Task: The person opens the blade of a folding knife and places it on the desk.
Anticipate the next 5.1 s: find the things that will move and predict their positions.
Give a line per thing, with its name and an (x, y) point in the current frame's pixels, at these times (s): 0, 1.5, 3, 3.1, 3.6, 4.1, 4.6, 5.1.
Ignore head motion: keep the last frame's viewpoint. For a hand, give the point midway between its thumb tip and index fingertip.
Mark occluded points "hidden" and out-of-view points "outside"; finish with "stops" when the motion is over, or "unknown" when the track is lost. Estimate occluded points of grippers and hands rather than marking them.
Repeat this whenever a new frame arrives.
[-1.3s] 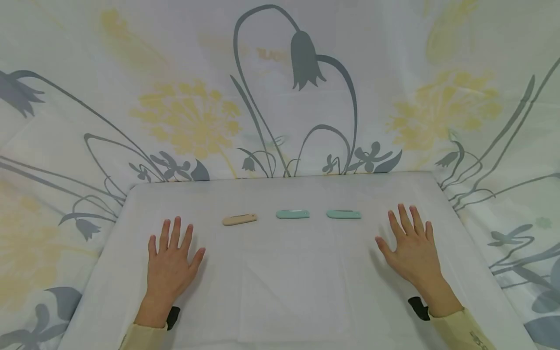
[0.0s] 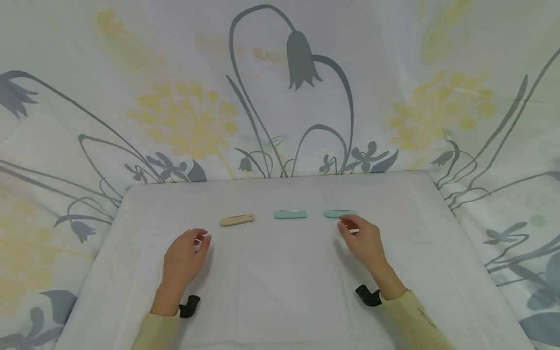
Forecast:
peach folding knife: (237, 220) (237, 219) (250, 228) (251, 230) (260, 233) (273, 241) (278, 248) (280, 248)
left hand: (212, 235) (225, 220) (240, 227) (241, 228) (250, 229) (267, 239) (276, 245) (278, 247)
right hand: (341, 221) (253, 219) (267, 223) (268, 224) (278, 230) (287, 235) (286, 243) (289, 242)

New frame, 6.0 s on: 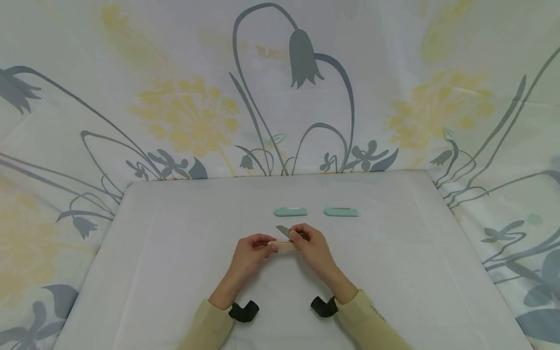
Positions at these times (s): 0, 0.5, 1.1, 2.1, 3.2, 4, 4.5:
left hand: (279, 242) (280, 247) (280, 247) (271, 243) (272, 247) (266, 242) (266, 242)
right hand: (291, 232) (282, 231) (290, 228) (317, 229) (324, 226) (322, 237) (322, 242)

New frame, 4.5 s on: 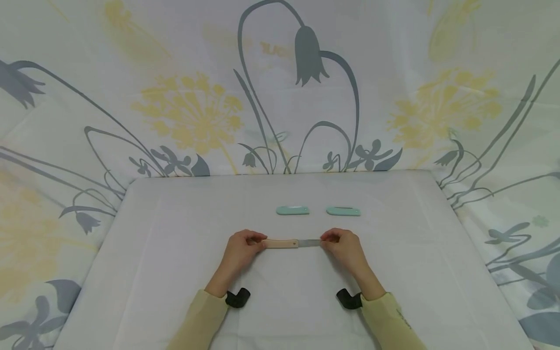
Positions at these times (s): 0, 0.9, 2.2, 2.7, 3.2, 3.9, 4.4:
mint green folding knife: (293, 210) (293, 210) (293, 210) (293, 212) (294, 215) (295, 222) (293, 236)
left hand: (269, 240) (266, 234) (279, 211) (281, 211) (283, 213) (285, 221) (288, 233)
right hand: (324, 241) (326, 230) (311, 210) (312, 211) (312, 215) (311, 220) (299, 230)

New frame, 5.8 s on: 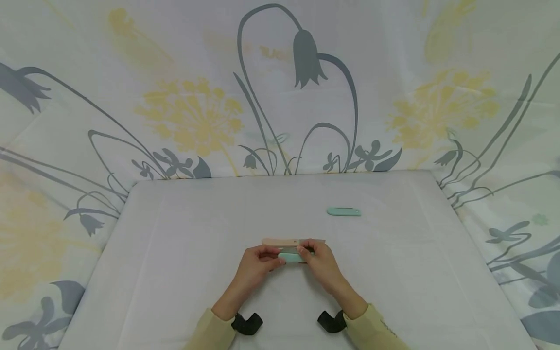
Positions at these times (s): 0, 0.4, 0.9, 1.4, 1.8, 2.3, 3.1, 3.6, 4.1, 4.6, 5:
mint green folding knife: (292, 258) (296, 258) (296, 262) (299, 269) (298, 269) (296, 266) (292, 261) (292, 255) (294, 254) (293, 247) (290, 234)
left hand: (285, 255) (287, 258) (284, 257) (284, 259) (284, 259) (281, 257) (275, 253) (275, 257) (279, 265) (275, 257) (270, 238)
right hand: (300, 248) (304, 243) (300, 240) (292, 246) (295, 244) (301, 239) (314, 235) (319, 232) (320, 229) stops

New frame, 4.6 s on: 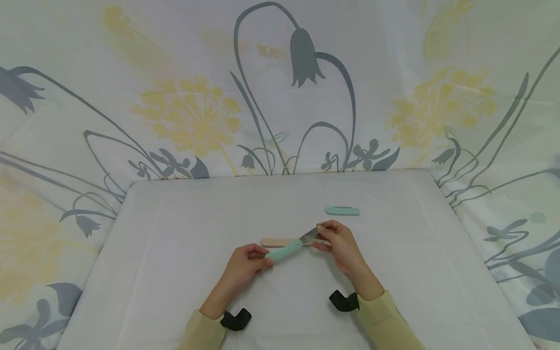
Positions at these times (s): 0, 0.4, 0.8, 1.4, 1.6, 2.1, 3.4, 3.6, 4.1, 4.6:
mint green folding knife: (289, 249) (287, 237) stops
left hand: (273, 257) (268, 238) (265, 229) (267, 231) (267, 232) (267, 232) (307, 208) (315, 208) (327, 211) (324, 211)
right hand: (319, 227) (321, 226) (321, 227) (321, 230) (321, 230) (321, 230) (360, 211) (362, 211) (360, 212) (356, 214)

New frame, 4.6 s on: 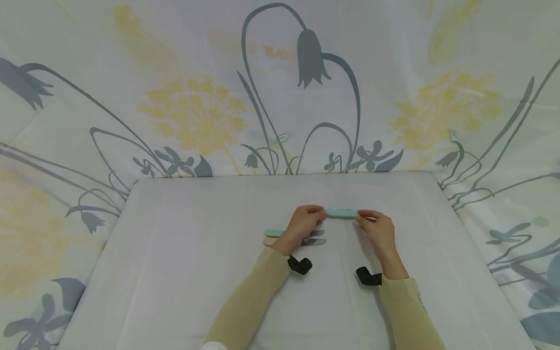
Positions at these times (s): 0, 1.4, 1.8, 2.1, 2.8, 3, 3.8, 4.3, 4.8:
mint green folding knife: (341, 213) (312, 229) (305, 238) (301, 249) (296, 258) (296, 257) (298, 254) (300, 253) (301, 258)
left hand: (327, 211) (303, 224) (295, 234) (291, 247) (289, 255) (289, 257) (291, 255) stops
right hand: (359, 215) (329, 230) (322, 238) (317, 243) (303, 252) (303, 251) (307, 242) (306, 239) (296, 239)

